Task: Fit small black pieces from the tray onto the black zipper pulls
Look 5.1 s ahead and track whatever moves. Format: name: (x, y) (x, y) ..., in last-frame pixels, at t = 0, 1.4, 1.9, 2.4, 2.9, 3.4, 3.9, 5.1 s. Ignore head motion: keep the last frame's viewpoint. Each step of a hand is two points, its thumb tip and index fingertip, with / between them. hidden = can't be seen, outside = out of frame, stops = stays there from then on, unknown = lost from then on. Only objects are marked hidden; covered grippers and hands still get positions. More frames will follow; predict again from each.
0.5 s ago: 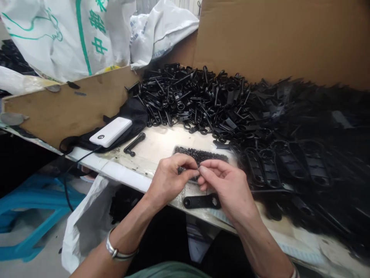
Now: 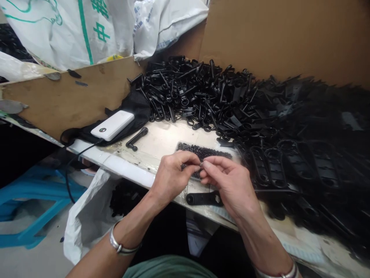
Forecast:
small black piece: (201, 164) (217, 179) (221, 182) (219, 187) (223, 187) (233, 202) (220, 200) hidden
black zipper pull with ring end: (204, 198) hidden hidden hidden hidden (208, 199) (208, 199) (213, 199)
left hand: (197, 167)/(201, 165) (213, 177)/(214, 174) (217, 184)/(218, 181) (216, 186)/(218, 184) (222, 190)/(224, 187) (204, 205)/(208, 202) (203, 205)/(206, 204) (217, 193)/(219, 198)
right hand: (202, 162)/(202, 161) (221, 180)/(219, 175) (222, 183)/(221, 180) (220, 188)/(216, 188) (225, 190)/(220, 189) (238, 204)/(234, 206) (226, 204)/(223, 207) (232, 209)/(228, 215)

